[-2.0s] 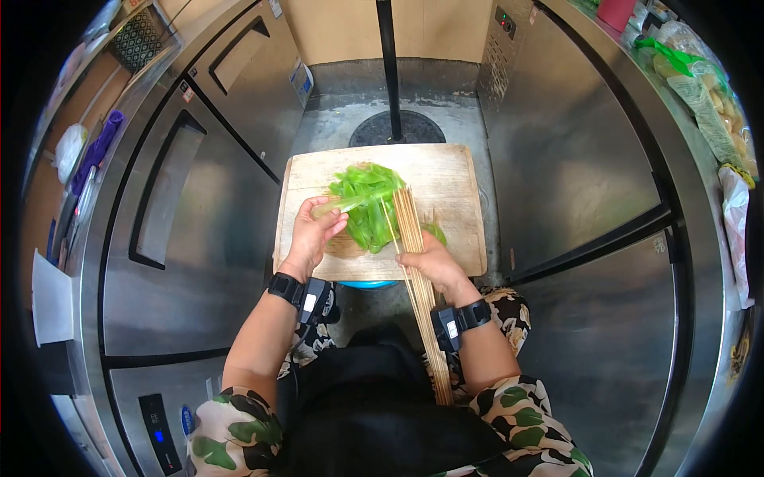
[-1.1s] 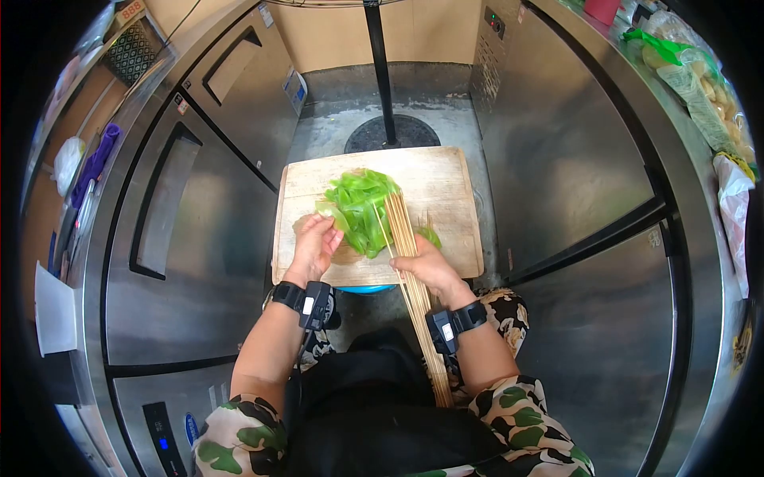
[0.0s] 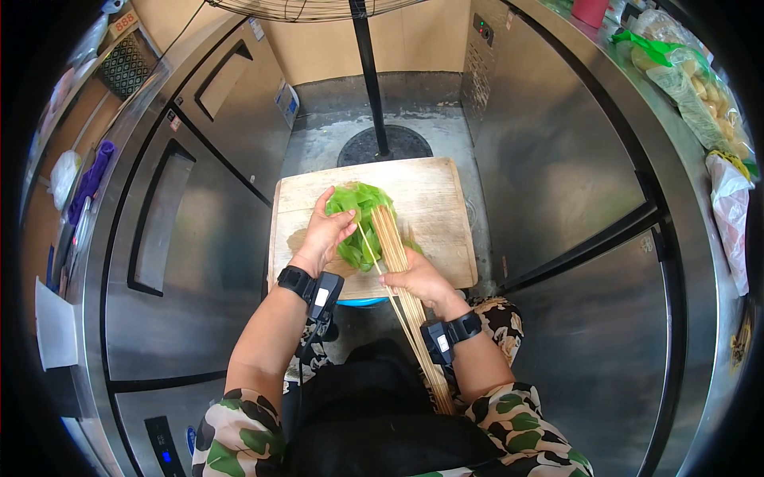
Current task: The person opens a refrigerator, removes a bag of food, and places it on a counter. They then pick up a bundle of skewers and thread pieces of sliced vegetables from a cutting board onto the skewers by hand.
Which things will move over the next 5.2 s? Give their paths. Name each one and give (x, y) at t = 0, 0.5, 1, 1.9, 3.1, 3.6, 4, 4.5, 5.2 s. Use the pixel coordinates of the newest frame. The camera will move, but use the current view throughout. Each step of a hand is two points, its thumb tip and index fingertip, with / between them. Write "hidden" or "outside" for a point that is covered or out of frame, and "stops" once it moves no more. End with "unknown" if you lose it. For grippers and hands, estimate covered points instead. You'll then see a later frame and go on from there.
bundle of bamboo skewers: (411, 308) (410, 309) (410, 309) (410, 309) (420, 306) (426, 303) (410, 311) stops
green vegetable slice: (346, 203) (355, 222) (358, 227) (361, 231) (389, 236) (400, 252) (416, 251) stops
single bamboo skewer: (396, 308) (396, 311) (396, 309) (397, 312) (410, 307) (420, 321) hidden hidden hidden
left hand: (353, 212)/(345, 198) (352, 219)/(359, 215) (353, 219)/(354, 211) (352, 220)/(347, 217) (406, 287)/(432, 300) (422, 295)/(437, 304) (425, 306)/(432, 312) (333, 254)/(337, 238) (344, 238)/(344, 239)
right hand: (381, 279)/(382, 257) (379, 280)/(379, 261) (379, 280)/(381, 260) (380, 281)/(379, 260) (404, 259)/(404, 247) (422, 265)/(415, 265) (391, 272)/(388, 276) (393, 269)/(392, 273) (387, 273)/(387, 264)

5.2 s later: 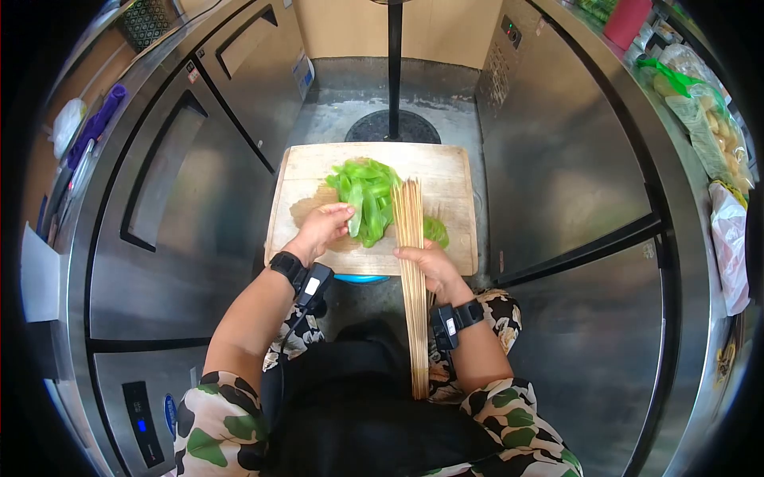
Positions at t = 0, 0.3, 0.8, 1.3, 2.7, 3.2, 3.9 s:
green vegetable slice: (356, 218) (371, 193) (370, 172) (379, 171) (378, 197) (380, 199) (392, 211)
left hand: (353, 211)/(353, 211) (368, 196)/(365, 194) (370, 175)/(365, 175) (379, 173)/(378, 171) (370, 184)/(371, 180) (375, 185)/(372, 180) (391, 219)/(382, 214)

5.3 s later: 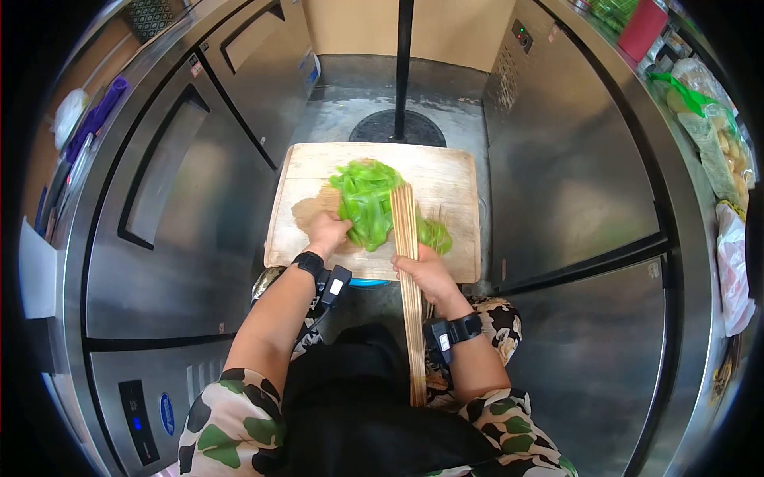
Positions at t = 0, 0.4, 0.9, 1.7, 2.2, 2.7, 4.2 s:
green vegetable slice: (352, 230) (342, 217) (359, 198) (373, 190) (370, 183) (373, 180) (376, 198)
left hand: (350, 221)/(343, 229) (342, 218)/(342, 216) (362, 205)/(357, 201) (375, 195)/(374, 189) (374, 186)/(373, 180) (375, 182)/(372, 168) (370, 186)/(371, 182)

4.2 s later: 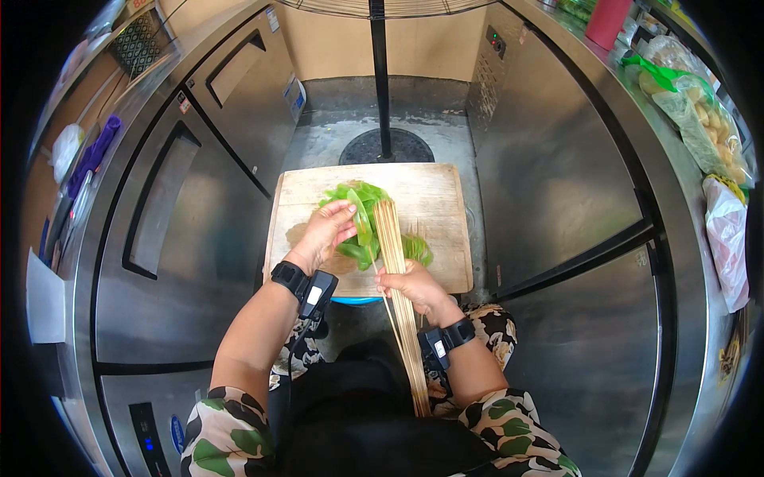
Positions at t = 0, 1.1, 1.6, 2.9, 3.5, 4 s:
green vegetable slice: (361, 218) (362, 221) (368, 231) (371, 237) (374, 240) (382, 249)
left hand: (354, 207)/(356, 203) (364, 218)/(361, 210) (370, 228)/(362, 214) (377, 241)/(368, 228) (374, 233)/(368, 231) (380, 239)/(373, 238)

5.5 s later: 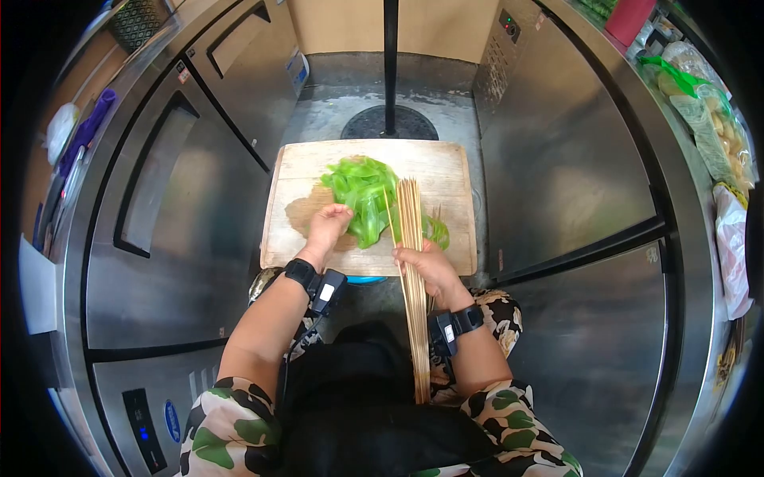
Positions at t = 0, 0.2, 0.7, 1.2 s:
small green vegetable slice: (343, 198) (341, 192) (325, 190) (314, 222)
left hand: (351, 212)/(351, 213) (345, 209)/(347, 207) (321, 201)/(324, 196) (321, 234)/(313, 220)

